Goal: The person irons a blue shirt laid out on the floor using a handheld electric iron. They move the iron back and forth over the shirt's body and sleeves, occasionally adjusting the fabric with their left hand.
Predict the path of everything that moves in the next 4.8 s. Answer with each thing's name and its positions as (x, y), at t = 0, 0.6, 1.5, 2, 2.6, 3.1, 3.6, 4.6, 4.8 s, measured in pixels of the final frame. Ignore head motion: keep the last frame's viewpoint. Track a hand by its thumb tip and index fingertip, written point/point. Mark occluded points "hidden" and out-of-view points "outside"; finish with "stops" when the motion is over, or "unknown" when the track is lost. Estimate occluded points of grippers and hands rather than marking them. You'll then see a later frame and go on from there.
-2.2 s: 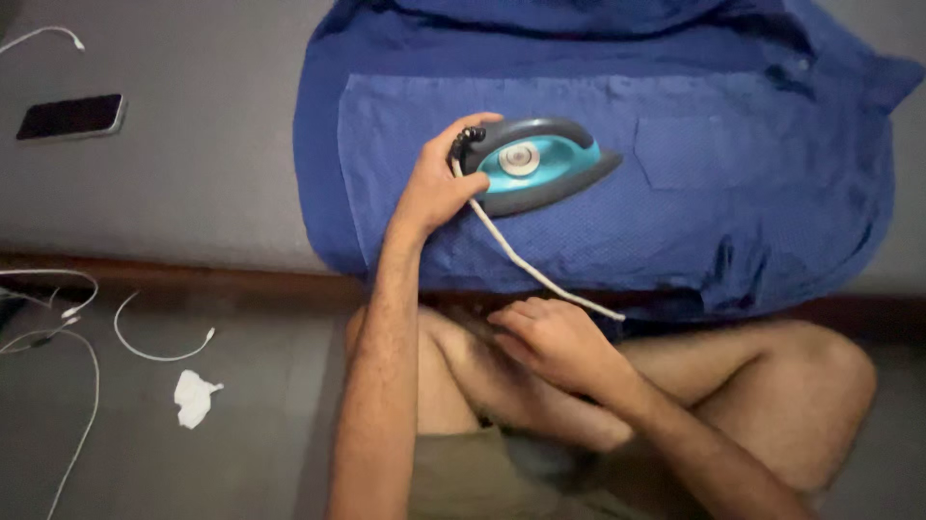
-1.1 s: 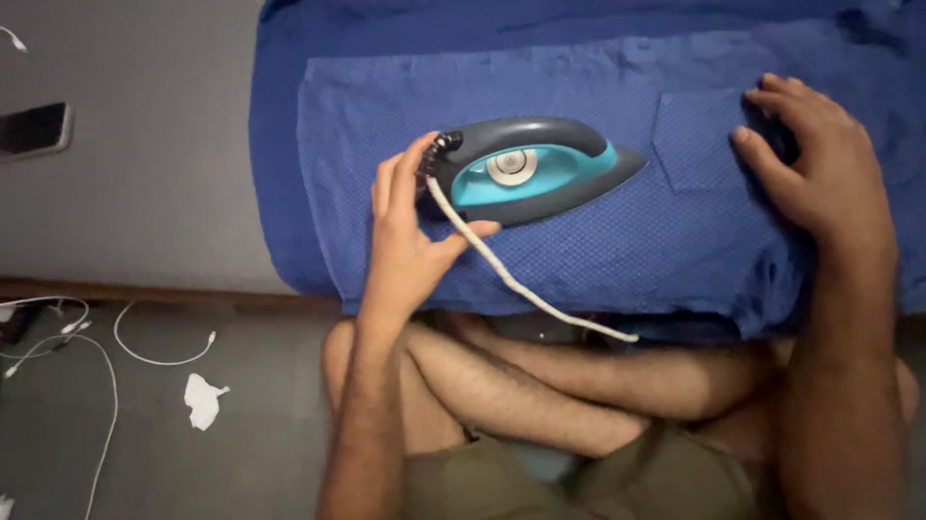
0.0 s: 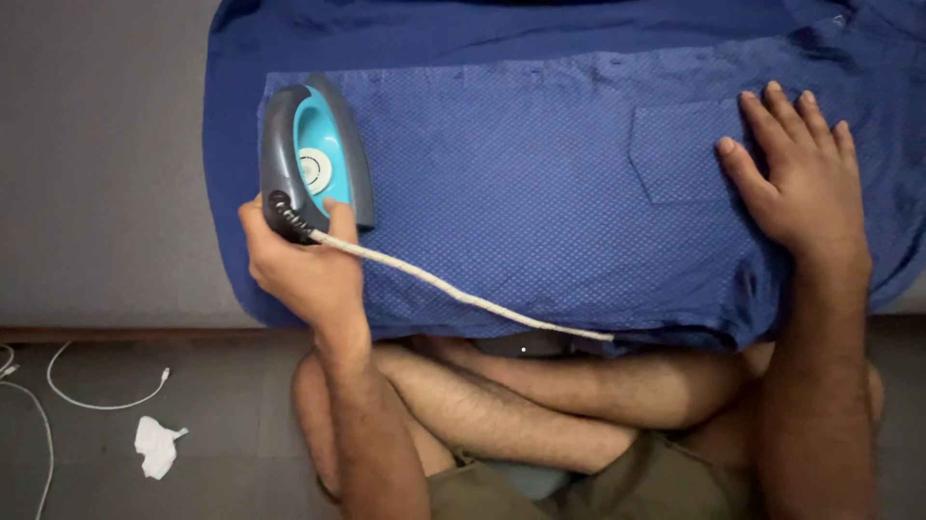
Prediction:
teal and grey electric iron: (315, 162) (498, 213) (419, 199) stops
blue dotted shirt: (564, 173) (564, 173) (557, 177) (573, 180) (596, 181) (567, 199) (572, 197) (545, 146) (553, 146)
left hand: (326, 198)/(286, 200) (490, 260)/(454, 213) (472, 328)/(441, 303) (818, 354)/(762, 355) (873, 231)/(817, 289) (853, 384)/(804, 382) (773, 261)/(714, 264) (701, 220)/(683, 249) (704, 264)/(686, 291)
right hand: (722, 147)/(750, 94) (727, 138)/(756, 90) (808, 335)/(809, 336) outside/(904, 301) (905, 311)/(895, 280) outside/(911, 233) outside/(894, 302) (817, 159)/(840, 188) (842, 216)/(862, 230)

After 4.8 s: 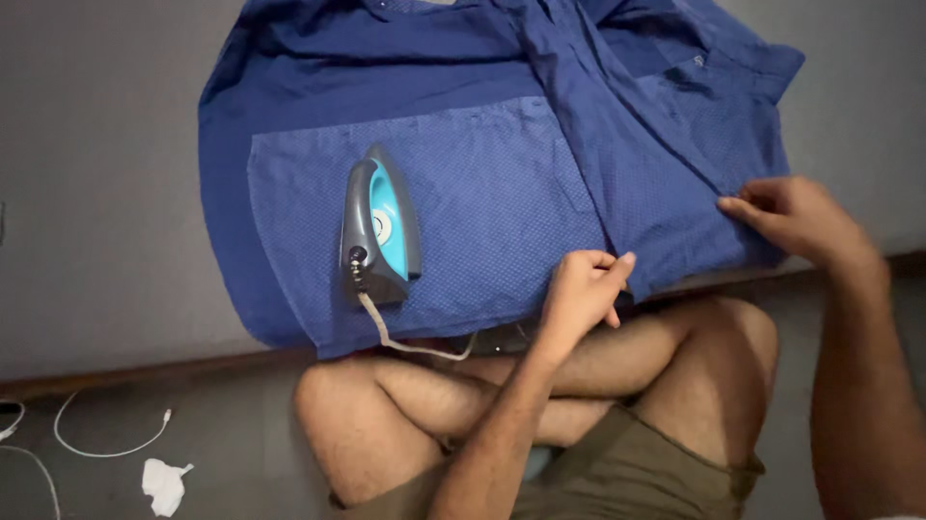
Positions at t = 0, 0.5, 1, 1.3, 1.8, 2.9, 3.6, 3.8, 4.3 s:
left hand: (631, 258)/(620, 283) (571, 169)/(559, 173) (568, 90)/(553, 53) (567, 89)/(544, 49) (654, 295)/(621, 277) (646, 300)/(635, 315) (588, 134)/(573, 96) (563, 114)/(550, 77) (541, 152)/(511, 115)
right hand: (724, 208)/(740, 217) (662, 133)/(692, 107) (612, 141)/(622, 92) (657, 224)/(670, 169) (756, 256)/(768, 253) (610, 171)/(618, 125) (634, 205)/(641, 157) (650, 239)/(658, 188) (579, 143)/(577, 99)

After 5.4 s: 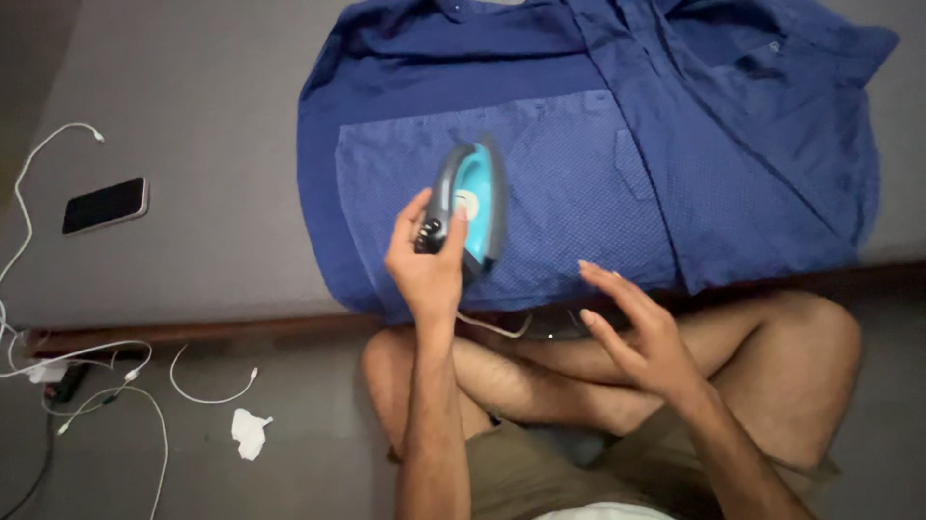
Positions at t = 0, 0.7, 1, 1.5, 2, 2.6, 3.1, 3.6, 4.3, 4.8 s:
teal and grey electric iron: (466, 207) (732, 222) (733, 210) (743, 244) (727, 199) (701, 137) (729, 224) (784, 258) (771, 248) (781, 260)
blue dotted shirt: (586, 156) (586, 156) (586, 156) (586, 156) (586, 156) (586, 156) (586, 156) (586, 156) (535, 184) (540, 186)
left hand: (461, 207)/(430, 188) (735, 259)/(723, 225) (619, 131)/(621, 105) (638, 113)/(623, 75) (632, 106)/(623, 69) (627, 98)/(619, 65) (626, 103)/(614, 65) (626, 100)/(611, 61) (715, 321)/(694, 304) (694, 316)/(684, 308)
right hand: (588, 316)/(587, 269) (749, 208)/(728, 201) (734, 166)/(770, 153) (717, 220)/(741, 190) (697, 160)/(731, 141) (670, 98)/(701, 76) (710, 202)/(743, 142) (804, 259)/(833, 207) (787, 238)/(818, 196) (805, 267)/(839, 232)

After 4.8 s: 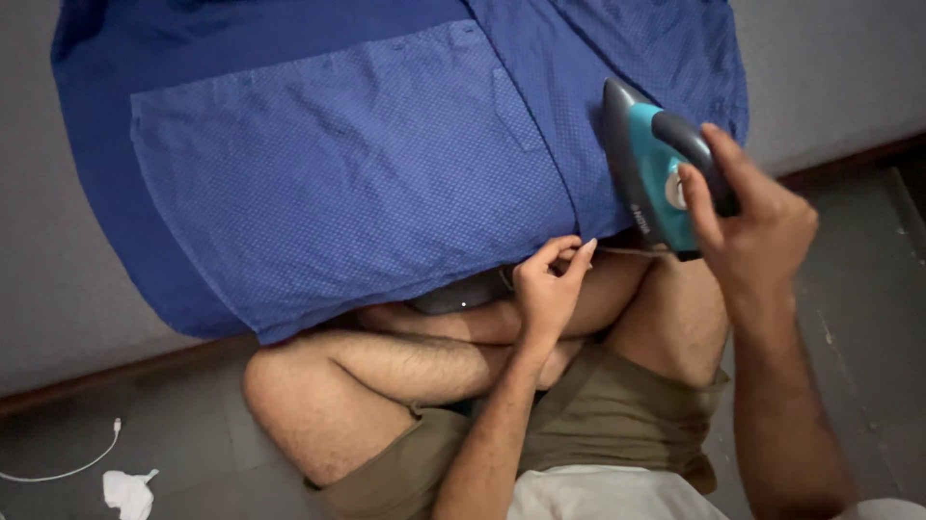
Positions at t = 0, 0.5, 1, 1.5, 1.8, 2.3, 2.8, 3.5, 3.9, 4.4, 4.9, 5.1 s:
teal and grey electric iron: (661, 169) (621, 198) (654, 156) (603, 59) (613, 71) (626, 152) (616, 148) (567, 41) (585, 126) (592, 151) (547, 68) (540, 54)
blue dotted shirt: (405, 123) (411, 118) (418, 115) (429, 113) (432, 109) (403, 98) stops
left hand: (590, 242)/(579, 236) (581, 244)/(577, 238) (586, 241)/(578, 238) (585, 240)/(576, 237) (585, 241)/(577, 237) (563, 205)/(558, 206) (483, 26)/outside (486, 27)/outside (476, 21)/outside (477, 18)/outside (473, 17)/outside (476, 26)/outside
right hand: (685, 171)/(711, 130) (644, 205)/(672, 173) (672, 139)/(699, 95) (608, 18)/outside (617, 34)/outside (635, 125)/(656, 85) (625, 122)/(645, 77) outside (579, 86)/(617, 71) (585, 113)/(629, 97) (531, 22)/(569, 1) (527, 4)/outside

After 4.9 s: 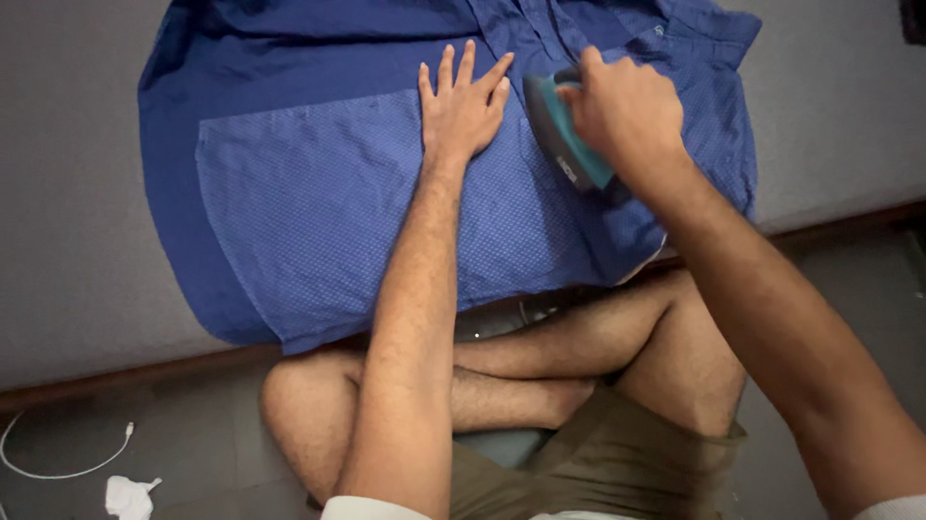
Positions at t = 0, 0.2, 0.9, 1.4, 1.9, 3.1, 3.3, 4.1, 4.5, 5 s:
teal and grey electric iron: (574, 130) (567, 118) (616, 176) (636, 109) (680, 168) (726, 245) (724, 226) (679, 223) (635, 244) (652, 212)
blue dotted shirt: (449, 149) (449, 149) (449, 149) (449, 149) (449, 149) (449, 149) (449, 149) (464, 169) stops
left hand: (507, 85)/(509, 53) (510, 92)/(516, 61) (512, 90)/(513, 57) (514, 91)/(514, 58) (517, 90)/(517, 59) (536, 151)/(514, 109) (587, 254)/(583, 237) (612, 283)/(604, 282) stops
right hand: (561, 91)/(595, 75) (558, 76)/(590, 56) (614, 143)/(650, 132) (631, 71)/(667, 53) (676, 138)/(718, 125) (734, 228)/(777, 219) (742, 213)/(784, 187) (693, 212)/(711, 164) (647, 250)/(660, 203) (662, 188)/(675, 152)

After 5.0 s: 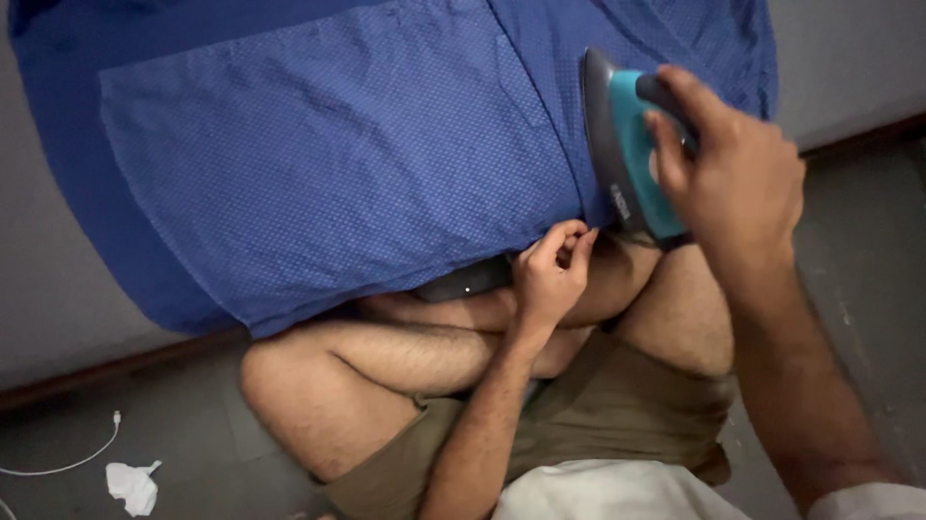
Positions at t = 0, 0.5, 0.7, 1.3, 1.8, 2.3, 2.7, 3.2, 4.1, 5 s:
teal and grey electric iron: (639, 147) (638, 178) (635, 176) (608, 60) (607, 76) (608, 80) (601, 69) (597, 33) (588, 76) (563, 32)
blue dotted shirt: (405, 104) (403, 100) (400, 103) (415, 95) (425, 79) (427, 76) (416, 81) (443, 95) (414, 95) (412, 75)
left hand: (589, 230)/(582, 226) (593, 230)/(585, 226) (592, 231)/(584, 229) (591, 224)/(583, 224) (590, 219)/(581, 219) (588, 217)/(579, 221) (588, 213)/(580, 217) (603, 234)/(594, 237) (599, 229)/(590, 231) (501, 141)/(476, 124)
right hand: (651, 118)/(668, 71) (639, 154)/(652, 108) (638, 146)/(649, 98) (597, 12)/outside (602, 35)/outside (604, 41)/outside (590, 25)/outside outside (572, 35)/outside outside

